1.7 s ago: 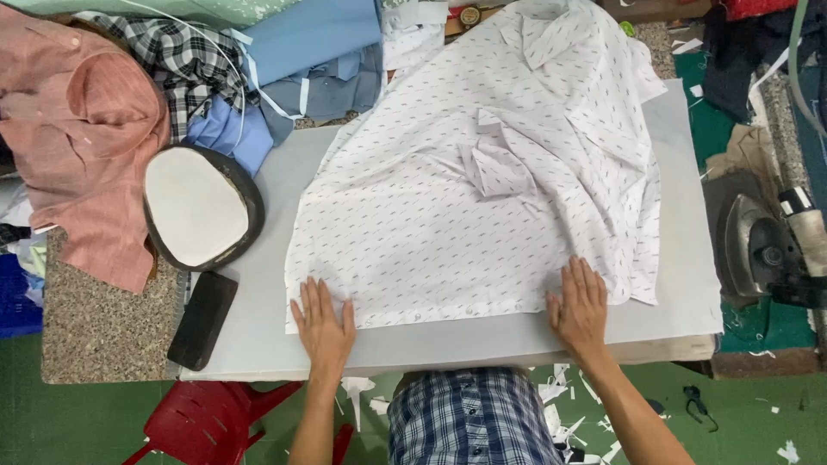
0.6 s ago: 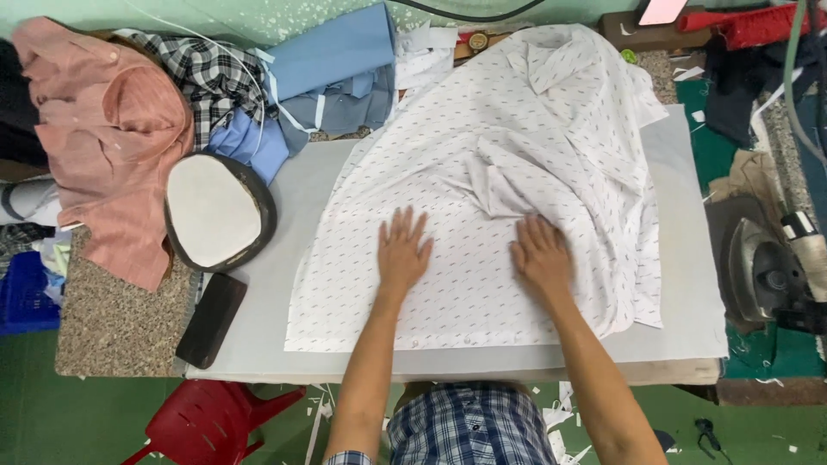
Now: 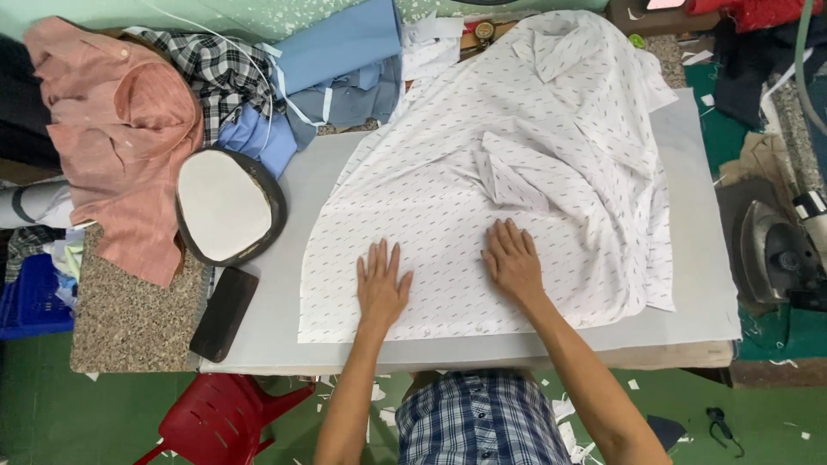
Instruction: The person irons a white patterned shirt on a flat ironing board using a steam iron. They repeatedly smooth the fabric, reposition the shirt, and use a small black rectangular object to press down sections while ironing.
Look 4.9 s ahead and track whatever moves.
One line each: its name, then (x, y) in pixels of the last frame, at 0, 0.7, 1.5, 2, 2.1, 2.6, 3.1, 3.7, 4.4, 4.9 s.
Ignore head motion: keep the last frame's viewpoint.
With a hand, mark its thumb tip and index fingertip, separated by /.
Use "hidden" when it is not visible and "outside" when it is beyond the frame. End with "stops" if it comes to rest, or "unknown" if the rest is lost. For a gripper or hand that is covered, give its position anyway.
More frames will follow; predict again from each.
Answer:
steam iron: (782, 256) (782, 256) (794, 252) (596, 245) (511, 258) (317, 250) (431, 249) (534, 247) (478, 268) (319, 320)
left hand: (412, 271)/(397, 245) (462, 280)/(439, 249) (709, 328)/(705, 301) (437, 269)/(409, 247) (404, 270)/(376, 253) (328, 288)/(302, 281) (399, 247)/(365, 223) (393, 255)/(371, 237) (344, 301)/(322, 285) (257, 311)/(223, 294)
right hand: (483, 251)/(487, 227) (524, 255)/(537, 232) (814, 223)/(824, 213) (588, 244)/(583, 208) (495, 253)/(497, 223) (280, 255)/(301, 238) (400, 233)/(425, 233) (555, 285)/(548, 249) (448, 272)/(465, 243) (291, 344)/(287, 319)

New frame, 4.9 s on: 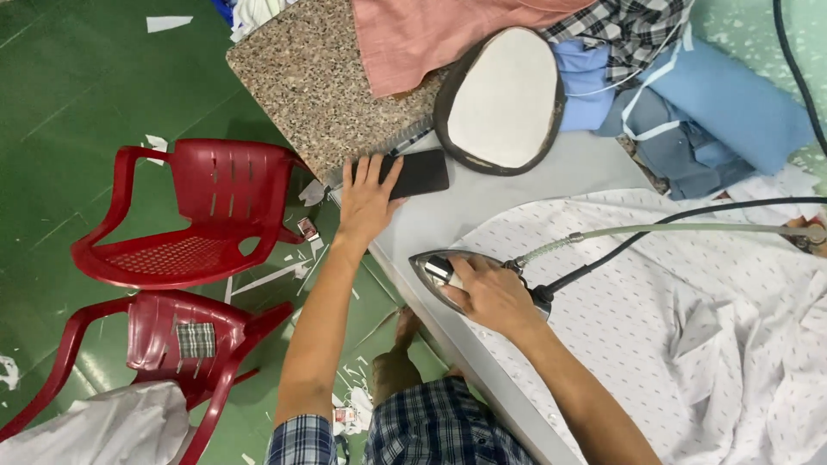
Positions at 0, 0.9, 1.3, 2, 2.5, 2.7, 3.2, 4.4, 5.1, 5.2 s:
steam iron: (472, 287) (543, 250) (530, 320) (632, 453) outside (620, 452) (572, 287) (659, 412) (596, 359) (554, 343)
black rectangular block: (403, 177) (454, 255) (438, 245) (438, 245) (438, 245) (438, 245) (443, 247) (570, 301) (438, 264) (431, 260)
left hand: (404, 199)/(402, 158) (461, 276)/(459, 246) (550, 419)/(544, 393) outside outside outside (478, 273)/(461, 240) (582, 333)/(606, 314) (454, 289)/(468, 261) (446, 284)/(463, 254)
right hand: (443, 286)/(451, 257) (539, 222)/(568, 220) (499, 309)/(520, 292) (608, 435)/(629, 427) (623, 457)/(645, 451) (601, 439)/(615, 426) (558, 259)/(579, 266) (644, 452)/(676, 431) (573, 352)/(589, 325) (535, 335)/(545, 309)

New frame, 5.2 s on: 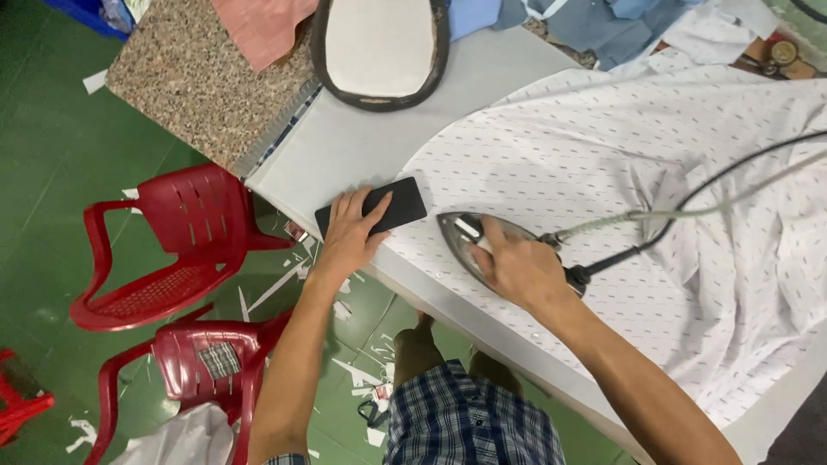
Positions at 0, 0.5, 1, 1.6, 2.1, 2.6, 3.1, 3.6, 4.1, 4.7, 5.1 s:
steam iron: (498, 254) (512, 279) (572, 314) (632, 354) (683, 365) (750, 413) (572, 410) (552, 415) (531, 443) (507, 377) (499, 393)
black rectangular block: (371, 212) (388, 213) (440, 237) (477, 266) (504, 278) (561, 242) (540, 226) (567, 283) (564, 303) (521, 206) (516, 270)
left hand: (387, 230)/(392, 194) (384, 243)/(425, 204) (431, 259)/(482, 230) (472, 295)/(519, 267) (506, 315)/(546, 280) (567, 274)/(603, 243) (536, 256)/(576, 243) (549, 282)/(591, 317) (543, 302)/(585, 336) (500, 215)/(550, 231) (498, 269)/(540, 300)
right hand: (473, 252)/(482, 223) (481, 281)/(506, 275) (530, 316)/(556, 307) (601, 361)/(617, 352) (661, 356)/(682, 351) (740, 407)/(756, 391) (574, 397)/(587, 405) (553, 388)/(556, 411) (540, 424)/(544, 443) (504, 354)/(514, 376) (504, 371)/(510, 394)

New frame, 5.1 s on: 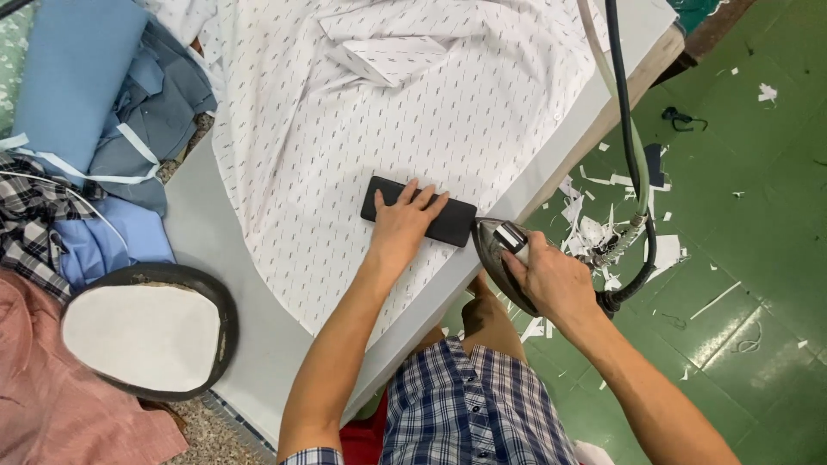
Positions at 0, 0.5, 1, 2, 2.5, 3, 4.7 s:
steam iron: (527, 265) (481, 292) (486, 292) (367, 269) (436, 186) outside hidden
black rectangular block: (417, 211) (331, 229) (333, 247) (278, 368) (332, 302) (469, 122) (295, 313)
left hand: (410, 235)/(446, 198) (334, 251)/(360, 207) (345, 267)/(362, 221) (317, 332)/(296, 331) (365, 284)/(325, 266) (473, 159)/(444, 119) (323, 301)/(285, 295)
right hand: (504, 258)/(532, 250) (453, 303)/(477, 282) (460, 309)/(480, 291) (366, 318)/(350, 290) (442, 226)/(430, 201) outside (623, 185)/(591, 196)

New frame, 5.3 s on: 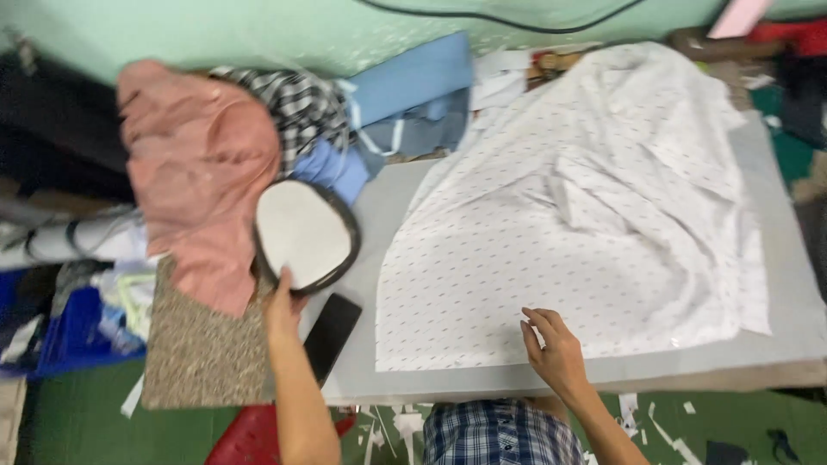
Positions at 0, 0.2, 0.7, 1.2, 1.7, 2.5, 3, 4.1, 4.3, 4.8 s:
white patterned shirt: (588, 220) (588, 220) (588, 220) (551, 196) (543, 227) (639, 129) (583, 191) (572, 243) (566, 239) (580, 244)
oval white pressing pad with dark rim: (306, 236) (307, 232) (445, 298) outside outside outside outside hidden hidden hidden
left hand: (285, 267)/(291, 274) (280, 254)/(264, 264) (395, 371)/(375, 330) (640, 353)/(606, 324) (492, 351)/(514, 348) (395, 179)/(400, 185) (410, 287)/(407, 286) (622, 315)/(602, 280) (619, 311)/(593, 274) (734, 329)/(696, 286)
right hand: (525, 327)/(523, 312) (602, 351)/(604, 337) (725, 320)/(773, 313) (705, 138)/(736, 168) (720, 330)/(694, 334) outside (760, 243)/(738, 248) (635, 291)/(625, 268) (625, 287)/(612, 264) (775, 295)/(786, 281)

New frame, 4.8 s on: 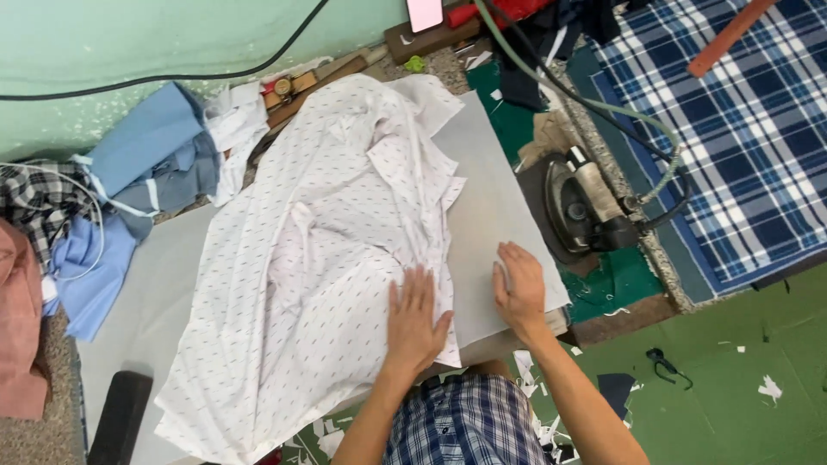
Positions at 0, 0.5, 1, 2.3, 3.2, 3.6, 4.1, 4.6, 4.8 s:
white patterned shirt: (323, 271) (323, 271) (323, 271) (323, 271) (323, 271) (323, 271) (323, 271) (316, 267) (308, 278)
steam iron: (581, 207) (584, 206) (452, 277) (349, 315) (533, 271) (591, 212) (598, 217) stops
black rectangular block: (120, 418) (120, 418) (120, 418) outside (396, 300) (499, 226) (502, 233) stops
left hand: (455, 308)/(433, 273) (544, 333)/(538, 293) (352, 350)/(326, 324) outside/(217, 455) (415, 314)/(401, 285) (523, 234)/(502, 209) (435, 344)/(427, 329) (398, 418)/(418, 401) (388, 384)/(429, 365)
right hand: (495, 264)/(497, 249) (587, 202)/(602, 176) (444, 271)/(456, 244) (322, 338)/(340, 307) (517, 256)/(540, 248) (581, 192)/(604, 181) (502, 304)/(508, 293) (458, 334)/(464, 346) (445, 318)/(438, 326)

